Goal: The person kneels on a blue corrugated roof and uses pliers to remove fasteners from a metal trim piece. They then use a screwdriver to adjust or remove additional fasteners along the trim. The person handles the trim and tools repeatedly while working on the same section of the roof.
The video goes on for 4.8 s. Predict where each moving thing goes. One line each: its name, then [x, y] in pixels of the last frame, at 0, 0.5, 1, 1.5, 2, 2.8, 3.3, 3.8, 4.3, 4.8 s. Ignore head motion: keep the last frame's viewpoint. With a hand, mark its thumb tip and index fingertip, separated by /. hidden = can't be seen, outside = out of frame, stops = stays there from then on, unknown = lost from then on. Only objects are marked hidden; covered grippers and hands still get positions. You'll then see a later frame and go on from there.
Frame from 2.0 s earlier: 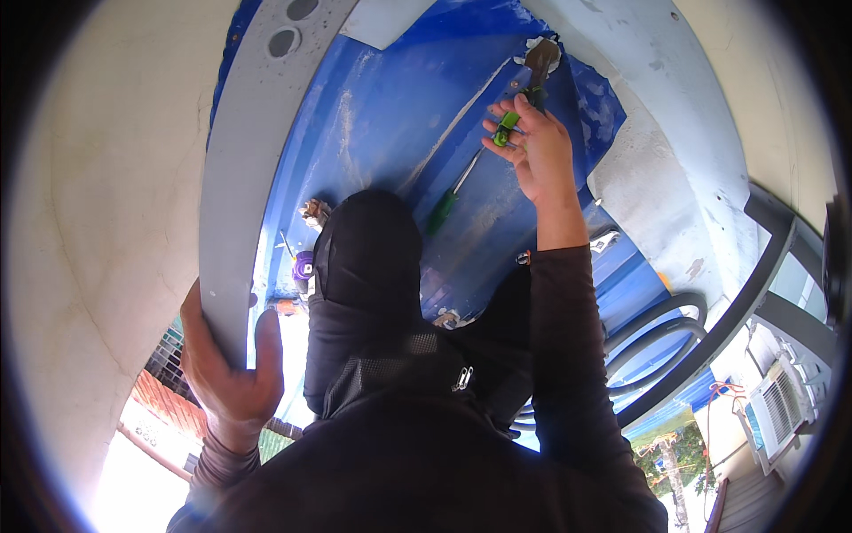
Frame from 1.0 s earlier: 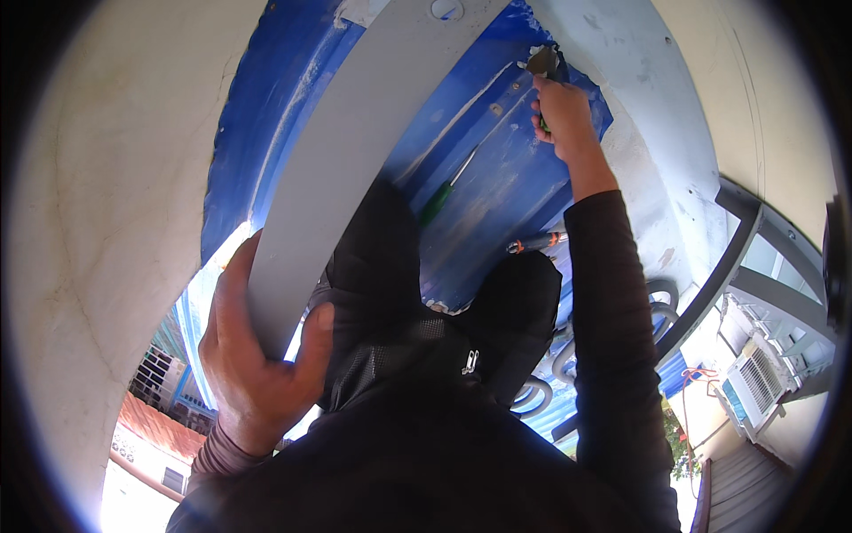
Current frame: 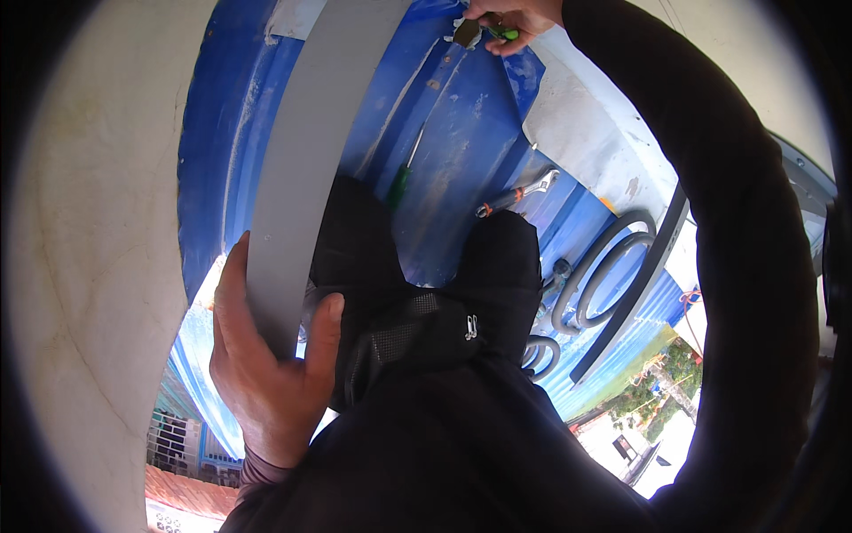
green-handled pliers: [495, 28] [480, 63] [467, 58] [478, 56] [500, 37] [502, 63] [492, 57] [491, 31] [505, 33] [510, 45]
left hand: [332, 296]/[242, 243] [333, 296]/[242, 243] [334, 302]/[244, 246] [338, 304]/[245, 248] [340, 305]/[248, 247] [328, 300]/[243, 247] [333, 305]/[244, 247] [342, 308]/[245, 247] [348, 310]/[252, 248] [327, 299]/[246, 245]
right hand: [471, 22]/[480, 35] [475, 38]/[472, 59] [465, 35]/[466, 49] [465, 40]/[470, 54] [486, 29]/[493, 38] [486, 54]/[493, 59] [477, 55]/[481, 64] [485, 42]/[491, 56] [485, 32]/[491, 40] [491, 38]/[496, 46]

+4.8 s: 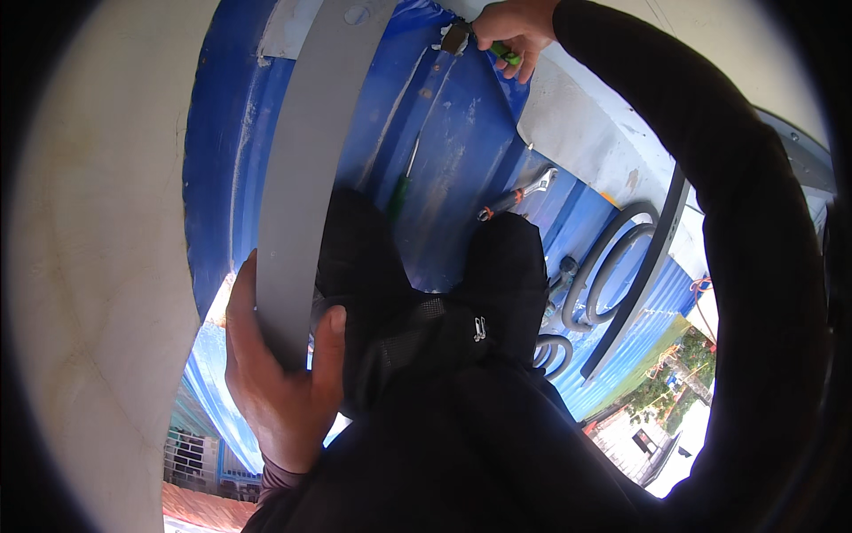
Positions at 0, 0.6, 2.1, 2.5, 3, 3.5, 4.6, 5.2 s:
green-handled pliers: [495, 48] [447, 128] [446, 185] stops
adjustable wrench with orange and grey handle: [518, 196] [518, 196] [494, 81] [491, 51] [477, 43] [474, 52] [435, 81] [459, 72]
left hand: [331, 308]/[252, 261] [308, 286]/[236, 248] [326, 287]/[248, 249] [335, 299]/[250, 247] [339, 303]/[253, 250] [340, 303]/[254, 251] [314, 300]/[245, 264] [315, 289]/[246, 248]
right hand: [477, 43]/[484, 50] [438, 137]/[437, 149] [524, 98]/[501, 67] [525, 64]/[504, 48] [510, 52]/[486, 41] [505, 90]/[489, 58] [420, 108]/[439, 82] [454, 89]/[459, 68]

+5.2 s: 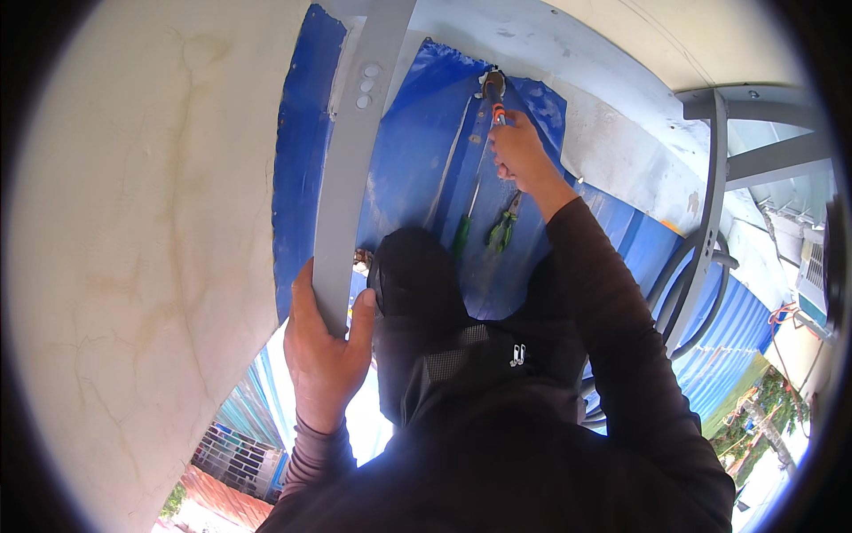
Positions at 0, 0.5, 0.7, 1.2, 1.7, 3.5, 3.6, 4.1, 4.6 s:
adjustable wrench with orange and grey handle: [499, 116] [499, 97] [488, 98] [526, 140] [747, 433] [629, 417] [629, 417] [629, 417] hidden
large coil of black foam pipe insulation: [690, 293] [690, 293] [690, 293] [690, 293] [690, 293] [680, 306] [681, 307] [735, 335] [759, 409]
left hand: [365, 294]/[315, 260] [370, 290]/[318, 255] [374, 292]/[320, 256] [369, 285]/[319, 253] [351, 253]/[307, 229] [291, 197]/[274, 194] [293, 200]/[276, 198] [307, 187]/[283, 180] [346, 250]/[285, 220]
right hand: [494, 133]/[501, 112] [536, 102]/[522, 92] [536, 100]/[521, 92] [560, 141]/[561, 133] [755, 365]/[768, 315] [648, 313]/[655, 305] [654, 313]/[662, 306] [758, 381]/[759, 380] unknown

